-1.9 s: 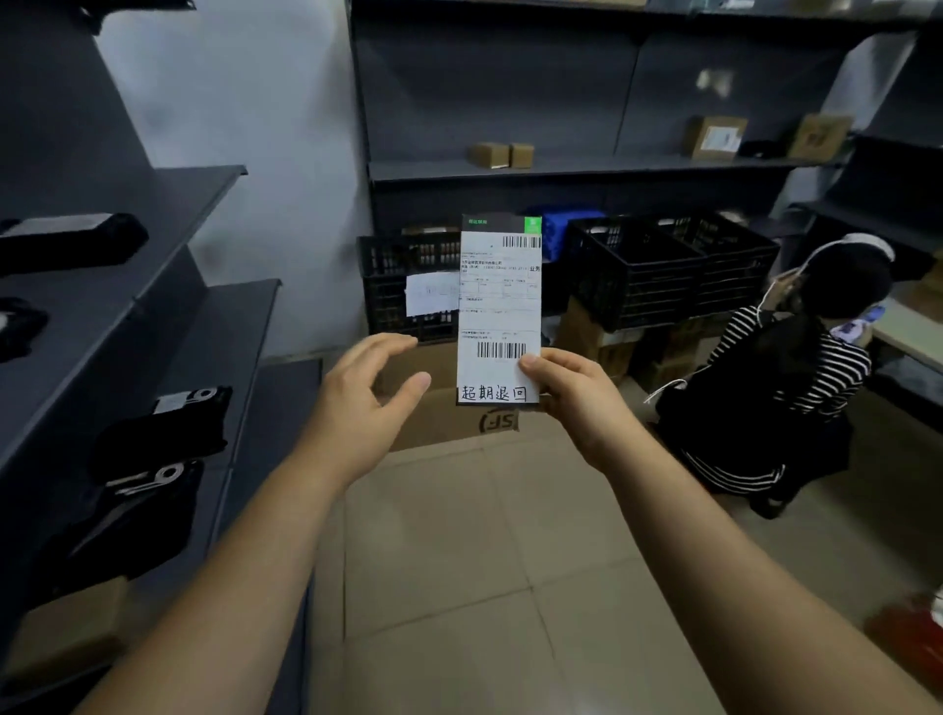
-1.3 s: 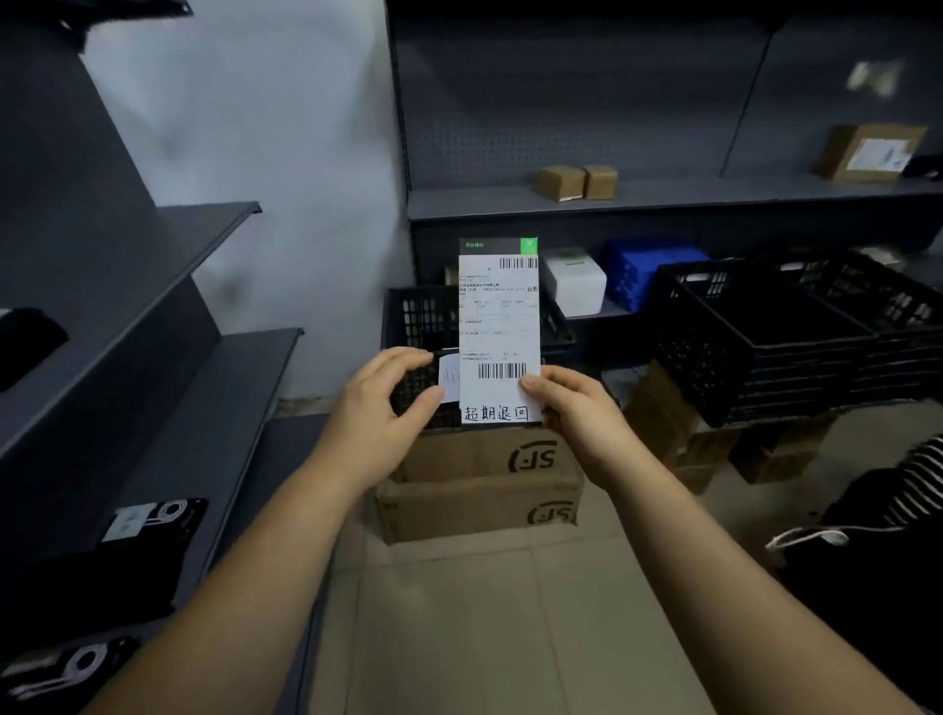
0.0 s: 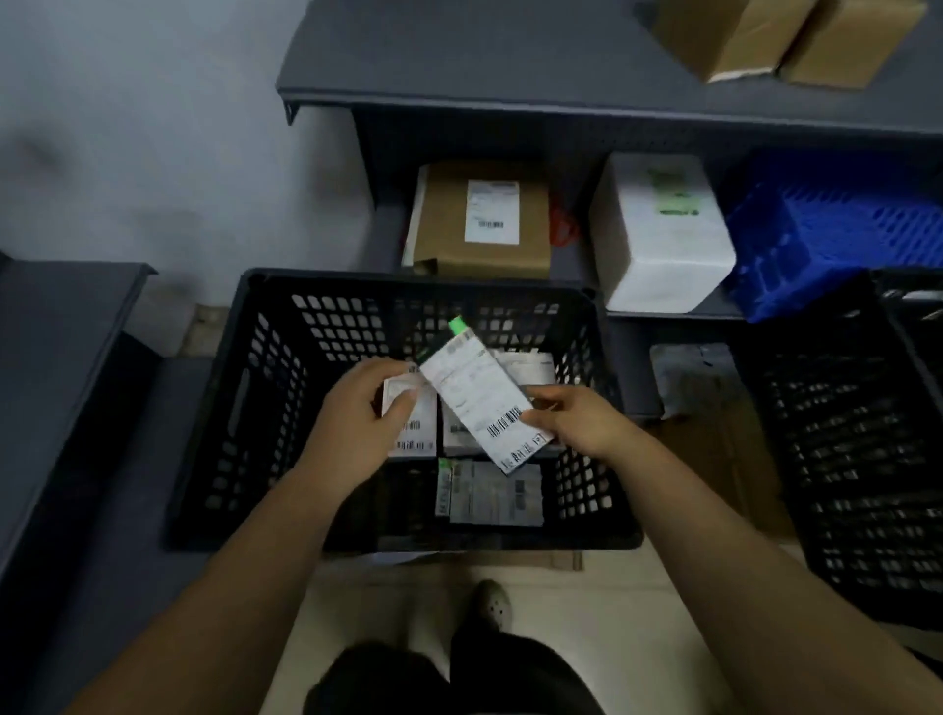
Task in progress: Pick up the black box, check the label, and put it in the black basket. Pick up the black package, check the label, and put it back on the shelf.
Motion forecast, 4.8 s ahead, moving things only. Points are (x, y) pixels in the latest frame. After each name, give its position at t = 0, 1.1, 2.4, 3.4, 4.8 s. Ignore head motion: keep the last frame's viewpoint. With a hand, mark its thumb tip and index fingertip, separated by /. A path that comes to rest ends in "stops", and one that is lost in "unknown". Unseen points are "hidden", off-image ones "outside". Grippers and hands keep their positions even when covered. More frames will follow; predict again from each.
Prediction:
slim black box with green corner and white label: (483, 397) (446, 428) hidden hidden hidden
left hand: (412, 392)/(415, 370) (337, 414)/(340, 383) unknown
right hand: (521, 417)/(514, 397) (440, 406)/(450, 377) unknown

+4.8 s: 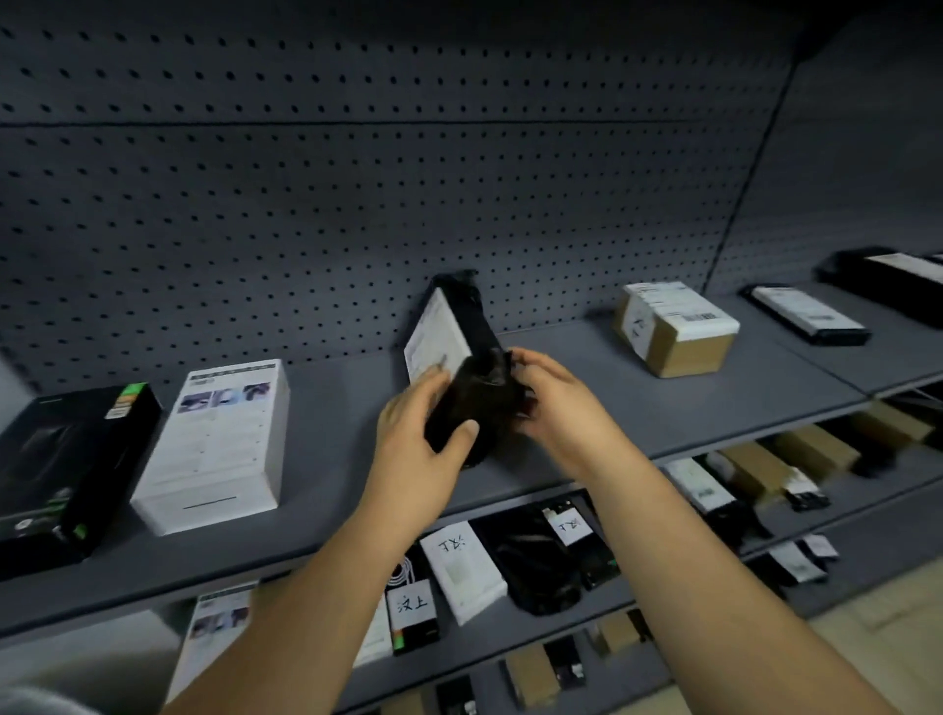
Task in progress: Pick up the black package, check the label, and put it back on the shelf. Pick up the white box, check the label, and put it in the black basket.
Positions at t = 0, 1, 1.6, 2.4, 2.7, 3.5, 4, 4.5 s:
black plastic-wrapped package: (460, 369) (509, 319) (548, 297) (518, 343) (506, 373) (514, 370) stops
white box with red logo: (218, 442) (218, 442) (218, 442) (218, 442) (218, 442) (248, 415) (288, 403) (344, 405)
left hand: (471, 422)/(451, 369) (507, 401)/(485, 351) (521, 398)/(488, 349) (488, 408)/(461, 367) (397, 427)/(372, 387) (242, 461)/(217, 382) (267, 443)/(265, 403) (319, 430)/(312, 390)
right hand: (511, 368)/(494, 356) (559, 392)/(549, 350) (618, 383)/(597, 327) (568, 378)/(551, 359) (545, 368)/(543, 372) (302, 433)/(301, 456) (322, 406)/(321, 377) (377, 411)/(366, 417)

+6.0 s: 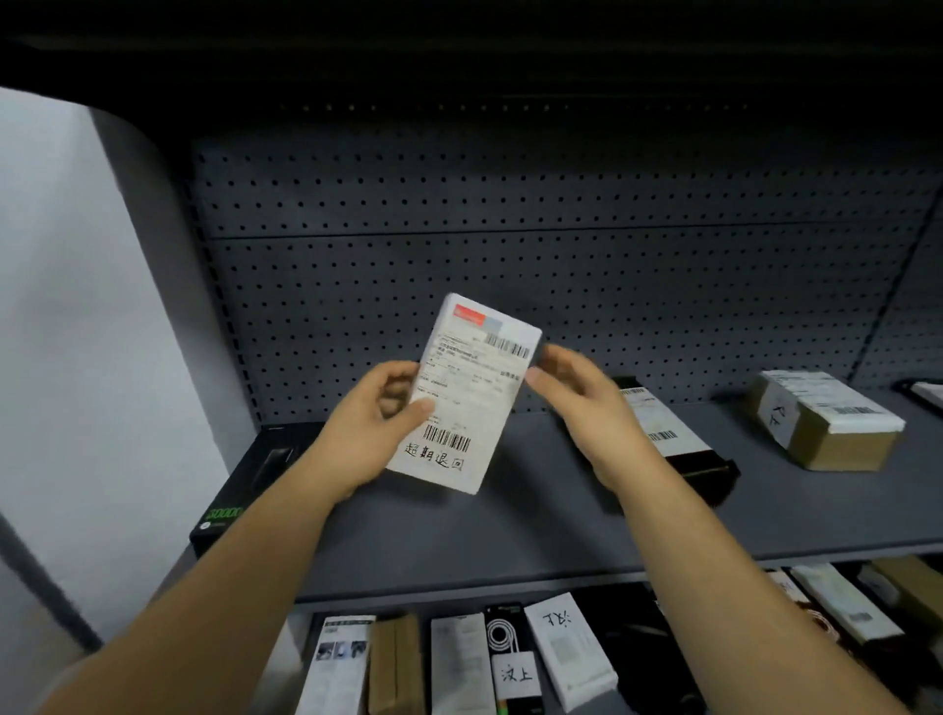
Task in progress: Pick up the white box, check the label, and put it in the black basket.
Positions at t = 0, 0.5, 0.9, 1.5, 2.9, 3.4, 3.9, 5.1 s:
white box with red logo: (464, 392) (418, 377) (463, 395) outside hidden hidden hidden outside
left hand: (429, 404)/(424, 372) (389, 397)/(389, 374) (397, 460)/(400, 426) outside unknown
right hand: (527, 370)/(534, 342) (458, 443)/(447, 435) (503, 462)/(489, 451) outside unknown

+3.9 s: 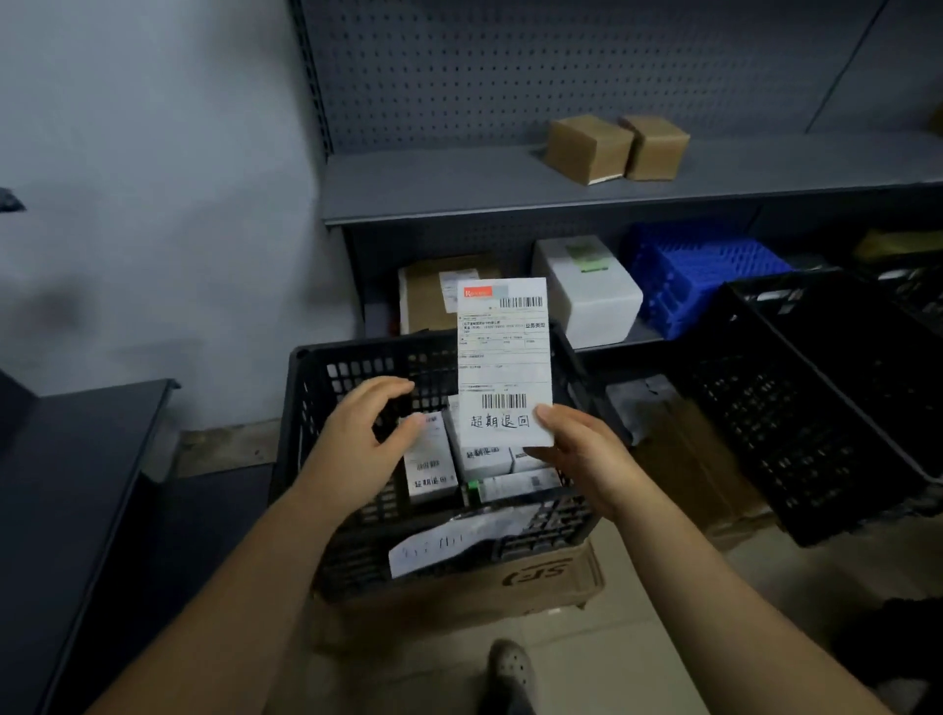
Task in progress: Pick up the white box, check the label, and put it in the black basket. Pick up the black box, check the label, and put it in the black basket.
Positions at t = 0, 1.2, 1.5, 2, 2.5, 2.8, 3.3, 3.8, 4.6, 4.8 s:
white box with red logo: (504, 363) (426, 433) (427, 430) (429, 493) hidden hidden hidden hidden hidden hidden
left hand: (421, 412)/(418, 381) (411, 455)/(407, 447) (411, 442)/(410, 434) (281, 529)/(261, 494) unknown
right hand: (536, 413)/(514, 414) (440, 445)/(452, 460) (450, 432)/(460, 426) (357, 480)/(346, 437) unknown

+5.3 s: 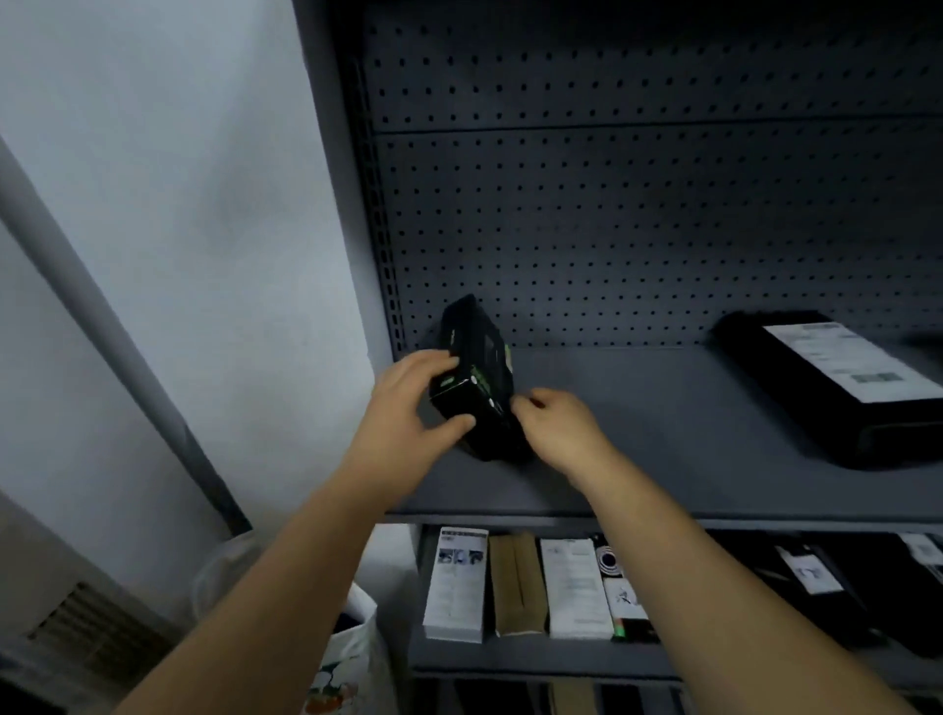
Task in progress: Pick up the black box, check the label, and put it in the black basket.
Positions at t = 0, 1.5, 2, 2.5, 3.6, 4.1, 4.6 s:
black power bank box with green print: (476, 379) (629, 356) (603, 326) (566, 319) outside hidden hidden
left hand: (469, 417)/(458, 362) (620, 345)/(595, 281) (603, 333)/(576, 311) (554, 335)/(535, 321) outside unknown
right hand: (516, 397)/(506, 410) (705, 357)/(692, 305) (720, 285)/(727, 243) (622, 376)/(606, 369) unknown

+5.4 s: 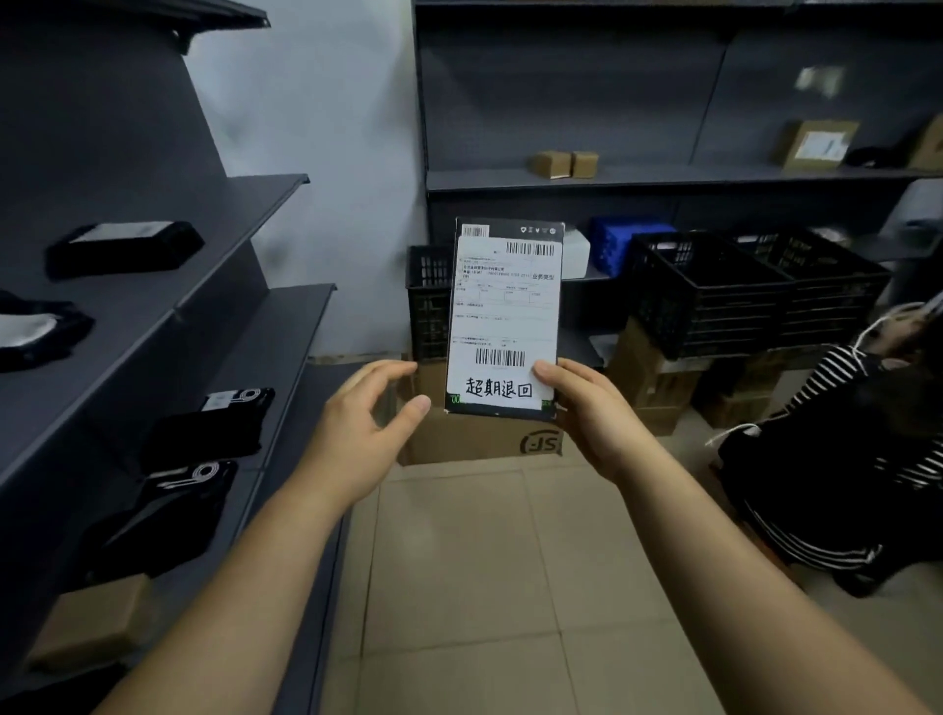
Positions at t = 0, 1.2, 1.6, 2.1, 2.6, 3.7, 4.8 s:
black power bank box with green print: (505, 318) (518, 229) (499, 250) (508, 292) (518, 288) (513, 219) hidden
left hand: (422, 399)/(419, 367) (476, 227)/(476, 222) (474, 248)/(472, 247) (471, 279)/(470, 278) (473, 279)/(472, 278) (439, 230)/(428, 224) unknown
right hand: (538, 371)/(521, 369) (526, 237)/(525, 245) (508, 255)/(508, 259) (514, 285)/(522, 294) (506, 292)/(527, 285) (458, 228)/(449, 225) unknown

